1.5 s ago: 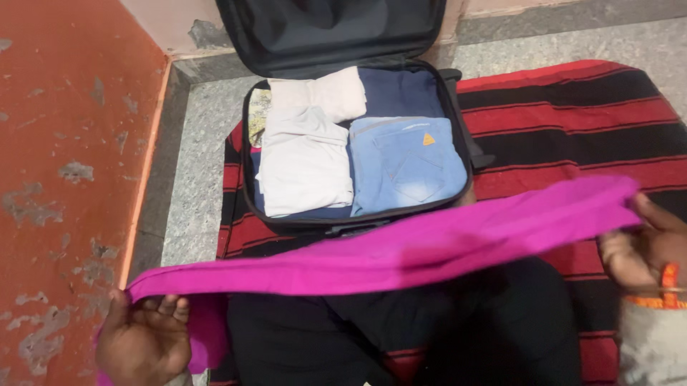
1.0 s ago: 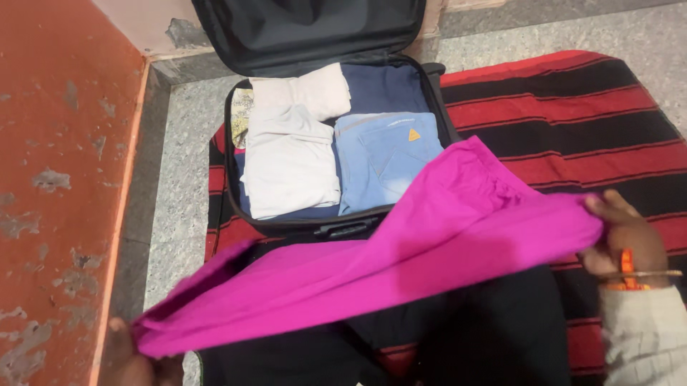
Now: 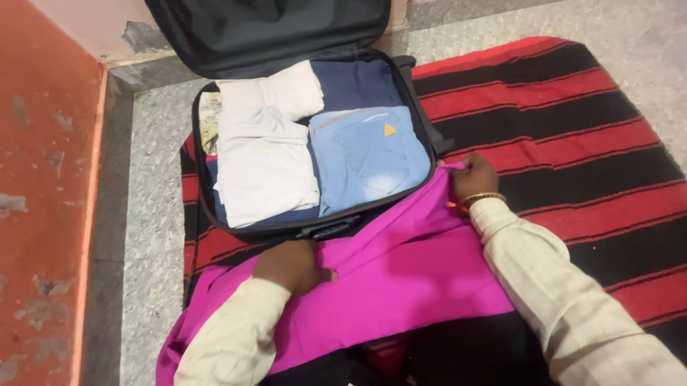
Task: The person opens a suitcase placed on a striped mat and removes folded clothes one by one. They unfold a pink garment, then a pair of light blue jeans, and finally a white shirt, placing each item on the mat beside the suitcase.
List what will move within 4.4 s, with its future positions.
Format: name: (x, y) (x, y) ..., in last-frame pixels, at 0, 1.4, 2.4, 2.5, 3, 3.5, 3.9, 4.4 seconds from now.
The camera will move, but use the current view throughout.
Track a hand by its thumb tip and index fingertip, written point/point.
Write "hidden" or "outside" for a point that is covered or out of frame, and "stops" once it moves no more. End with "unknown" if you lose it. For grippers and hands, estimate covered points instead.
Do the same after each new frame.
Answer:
magenta pink garment: (370, 287) (365, 286) (345, 270) stops
light blue jeans: (368, 158) (368, 158) (368, 158) (360, 152) (361, 153) (380, 112) (314, 175) (321, 173)
left hand: (334, 275)/(315, 251) (258, 312)/(249, 289) (282, 197)/(252, 175) (293, 194)/(260, 167) (271, 181)/(242, 159) (312, 183)/(306, 176) (244, 171)/(272, 162) (253, 174)/(270, 173)
right hand: (452, 168)/(461, 169) (442, 171)/(440, 174) (373, 148)/(396, 124) (372, 154)/(405, 123) (370, 152)/(390, 144) (395, 123)/(409, 111) (344, 245)/(316, 205) (351, 163)/(387, 129)

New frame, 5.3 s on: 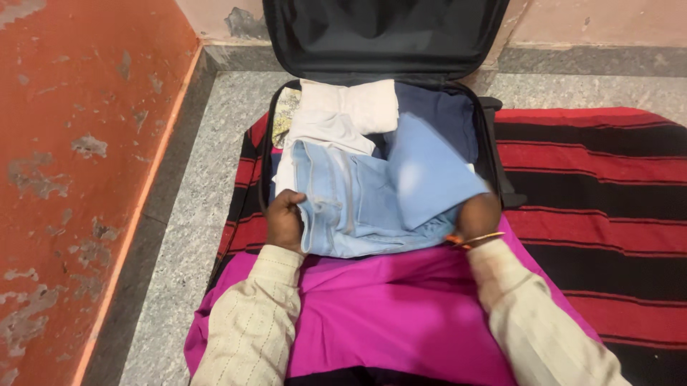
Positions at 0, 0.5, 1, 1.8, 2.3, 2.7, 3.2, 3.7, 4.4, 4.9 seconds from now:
light blue jeans: (389, 195) (406, 197) (400, 200) (402, 189) (406, 190) (418, 191) (402, 192) (415, 189) stops
left hand: (299, 195)/(317, 179) (320, 205)/(335, 171) (340, 157)/(335, 140) (306, 173)/(303, 144) (321, 175)/(298, 141) (338, 172)/(304, 137) (354, 181)/(351, 176) (383, 219)/(385, 198) (377, 223)/(387, 212) (387, 210)/(398, 216)
right hand: (457, 195)/(457, 179) (439, 214)/(451, 174) (453, 192)/(462, 181) (462, 178)/(473, 163) (479, 176)/(483, 170) (536, 163)/(502, 142) (445, 195)/(469, 175) (403, 220)/(403, 212) (394, 225)/(399, 208) (396, 224)/(405, 215)

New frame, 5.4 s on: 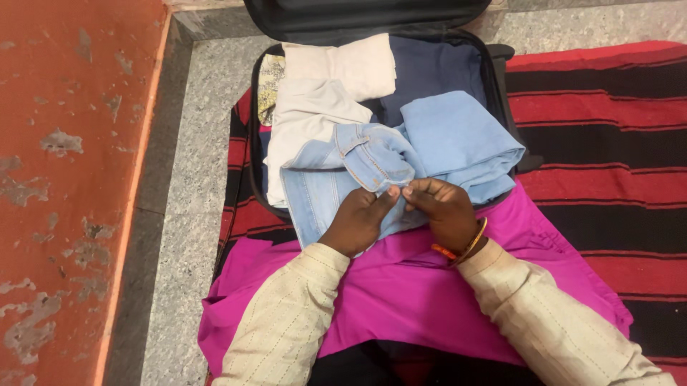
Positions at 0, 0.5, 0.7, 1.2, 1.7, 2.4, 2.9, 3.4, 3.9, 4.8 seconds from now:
left hand: (394, 189)/(406, 193) (401, 189)/(408, 197) (403, 192)/(403, 211) (410, 194)/(401, 195) (399, 189)/(391, 194) (389, 191)/(376, 172) (393, 188)/(385, 192) (398, 200)/(386, 214) (367, 177)/(368, 189) (404, 210)/(405, 201)
right hand: (411, 194)/(405, 195) (407, 193)/(405, 185) (408, 191)/(402, 192) (414, 182)/(405, 182) (416, 174)/(410, 176) (407, 182)/(406, 186) (408, 184)/(402, 189) (413, 180)/(407, 181) (399, 184)/(401, 175) (408, 176)/(407, 180)

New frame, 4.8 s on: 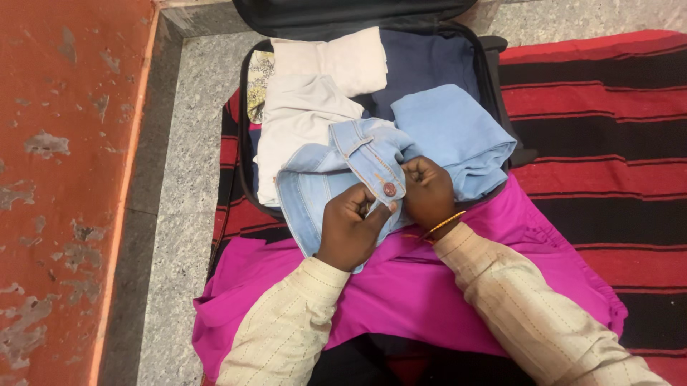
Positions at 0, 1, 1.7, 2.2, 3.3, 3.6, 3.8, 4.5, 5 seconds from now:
light blue jeans: (399, 148) (397, 149) (400, 149) (396, 153) (387, 155) (386, 155) (385, 152) (541, 330) (496, 329)
left hand: (393, 206)/(393, 196) (382, 194)/(375, 186) (380, 193)/(380, 186) (334, 171)/(337, 167) (222, 156)/(220, 153) (219, 157)/(223, 155) (215, 154)/(224, 153) (337, 178)/(342, 172) (369, 275)/(326, 236)
right hand: (397, 170)/(397, 174) (397, 187)/(391, 190) (397, 186)/(393, 192) (381, 214)/(376, 204) (535, 136)/(548, 143) (504, 131)/(525, 124) (557, 129)/(566, 120) (584, 326)/(599, 304) (481, 279)/(499, 249)

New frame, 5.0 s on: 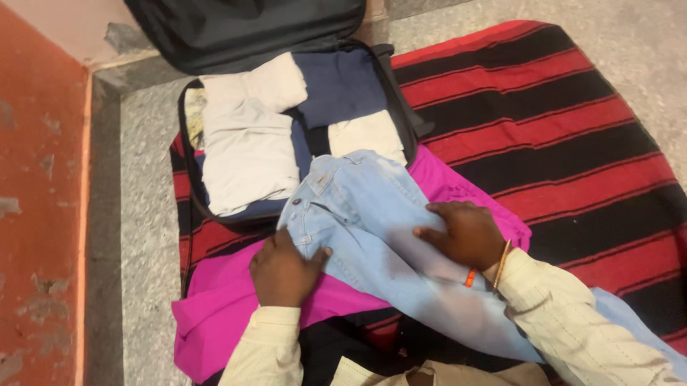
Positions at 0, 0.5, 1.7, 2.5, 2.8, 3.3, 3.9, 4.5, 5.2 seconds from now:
light blue jeans: (424, 257) (541, 274) (540, 96) (529, 130) (533, 131) (377, 68) stops
left hand: (328, 253)/(283, 227) (365, 302)/(383, 276) (336, 176)/(327, 174) (336, 181)/(329, 181) (333, 181)/(329, 182) (333, 180)/(330, 183) (291, 167)/(286, 168) (300, 188)/(268, 144) (279, 164)/(255, 152)
right hand: (420, 234)/(430, 206) (529, 203)/(531, 201) (562, 211)/(572, 203) (552, 254)/(574, 256) (544, 287)/(569, 287) (578, 328)/(585, 316) (537, 205)/(543, 205) (354, 174)/(373, 123) (367, 164)/(377, 132)

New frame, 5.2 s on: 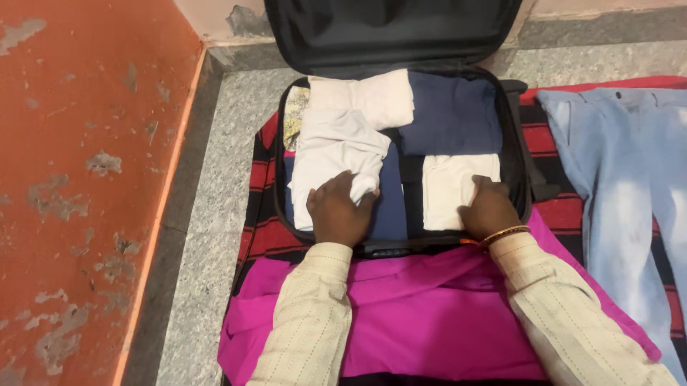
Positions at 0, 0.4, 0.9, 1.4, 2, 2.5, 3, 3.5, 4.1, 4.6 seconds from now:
white shirt: (337, 159) (368, 162) (443, 201) (430, 187) (403, 190) (397, 187) (458, 182) (443, 184) (442, 178) (444, 174)
left hand: (376, 191)/(352, 171) (297, 167)/(331, 143) (363, 201)/(380, 182) (424, 219)/(428, 203) (325, 190)/(317, 169) (331, 179)/(304, 155) (351, 209)/(335, 190) (369, 229)/(342, 185) (369, 209)/(362, 181) (404, 209)/(383, 165)
right hand: (459, 208)/(480, 176) (441, 193)/(457, 167) (437, 200)/(437, 173) (453, 215)/(452, 179) (473, 193)/(487, 165) (453, 215)/(459, 194) (611, 154)/(611, 155) (558, 167)/(551, 183) (409, 224)/(416, 208) (416, 211)/(428, 206)

